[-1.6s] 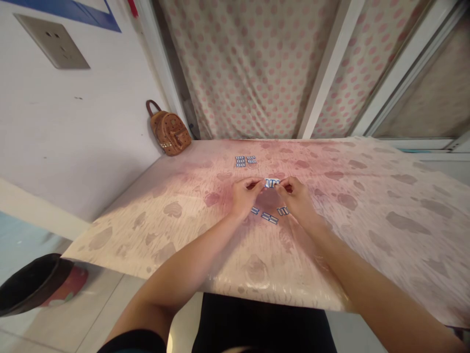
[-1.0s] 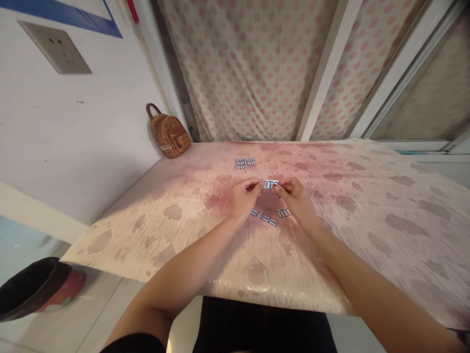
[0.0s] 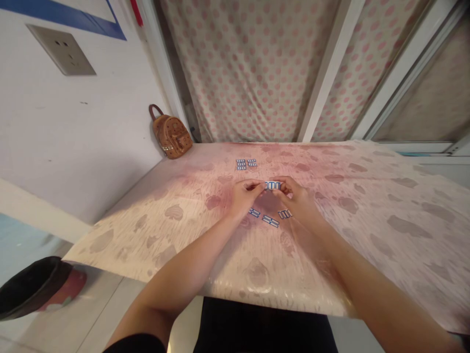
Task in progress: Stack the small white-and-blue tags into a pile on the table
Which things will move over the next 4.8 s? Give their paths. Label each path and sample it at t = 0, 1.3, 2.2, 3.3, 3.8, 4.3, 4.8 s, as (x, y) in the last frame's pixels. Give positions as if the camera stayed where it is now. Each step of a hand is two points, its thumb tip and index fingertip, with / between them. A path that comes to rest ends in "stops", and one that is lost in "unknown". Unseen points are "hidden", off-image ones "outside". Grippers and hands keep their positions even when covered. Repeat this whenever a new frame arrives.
small stack of white-and-blue tags: (273, 185) (260, 180) (272, 187) (263, 181) stops
white-and-blue tag: (285, 214) (284, 213) (276, 188) hidden hidden hidden hidden
left hand: (266, 184)/(267, 186) (255, 178)/(255, 180) (268, 186)/(270, 187) (258, 180)/(259, 181) stops
right hand: (276, 191)/(274, 186) (289, 207)/(289, 205) (282, 189)/(283, 191) (272, 203)/(278, 205) (271, 220)/(275, 220) (272, 222)/(274, 221) (271, 225)/(270, 222)

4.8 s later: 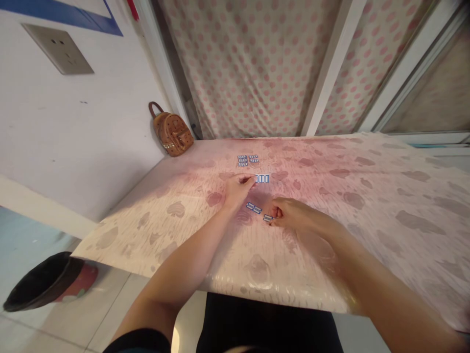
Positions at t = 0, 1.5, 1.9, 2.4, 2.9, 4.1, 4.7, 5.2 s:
small stack of white-and-blue tags: (262, 178) (272, 187) (272, 187) (261, 175) (261, 176) (271, 184) (272, 186) (256, 167)
white-and-blue tag: (269, 219) (275, 187) (274, 187) hidden hidden hidden hidden hidden
white-and-blue tag: (254, 208) (254, 208) (254, 208) (249, 208) (249, 206) (274, 184) hidden hidden
left hand: (257, 177)/(257, 178) (270, 185)/(271, 188) (269, 185)/(270, 187) (253, 174)/(255, 175) (254, 174)/(256, 176) (267, 182)/(268, 183) (268, 183)/(269, 184) (252, 167)/(252, 168)
right hand: (273, 221)/(272, 219) (279, 190)/(288, 197) (279, 187)/(286, 193) (259, 210)/(261, 210) (261, 207)/(258, 207) (279, 185)/(282, 190) (279, 184)/(281, 190) (296, 180)/(296, 189)

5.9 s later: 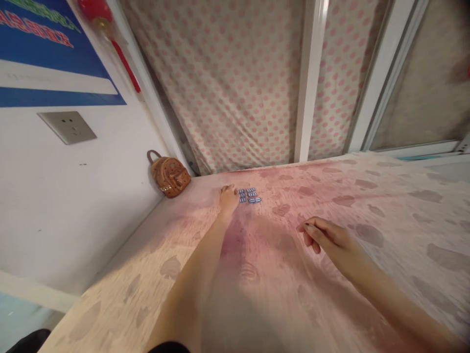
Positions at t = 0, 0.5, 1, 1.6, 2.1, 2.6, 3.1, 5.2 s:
batch of white-and-blue tags: (246, 195) (251, 197) (256, 220) (253, 225) (253, 225) (248, 241) (254, 250) hidden
left hand: (237, 190)/(237, 186) (266, 198)/(261, 191) (277, 256)/(270, 233) (261, 227)/(253, 211) (275, 205)/(264, 197) (265, 274)/(258, 242) (264, 267)/(255, 239) unknown
right hand: (306, 224)/(303, 237) (300, 233)/(305, 250) (302, 232)/(307, 246) (299, 235)/(303, 248) (296, 234)/(304, 248) (298, 237)/(302, 249) (298, 236)/(299, 247) (295, 247)/(299, 258)

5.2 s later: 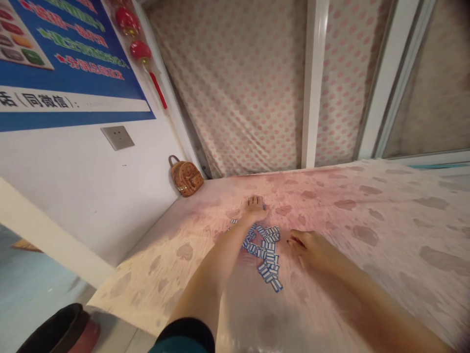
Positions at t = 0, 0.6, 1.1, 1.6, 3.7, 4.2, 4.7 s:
batch of white-and-blue tags: hidden (264, 248) (262, 248) (257, 244) (256, 236) stops
right hand: (292, 240)/(295, 251) (289, 243)/(291, 254) (291, 244)/(292, 254) (291, 243)/(292, 253) (304, 230)/(302, 239) stops

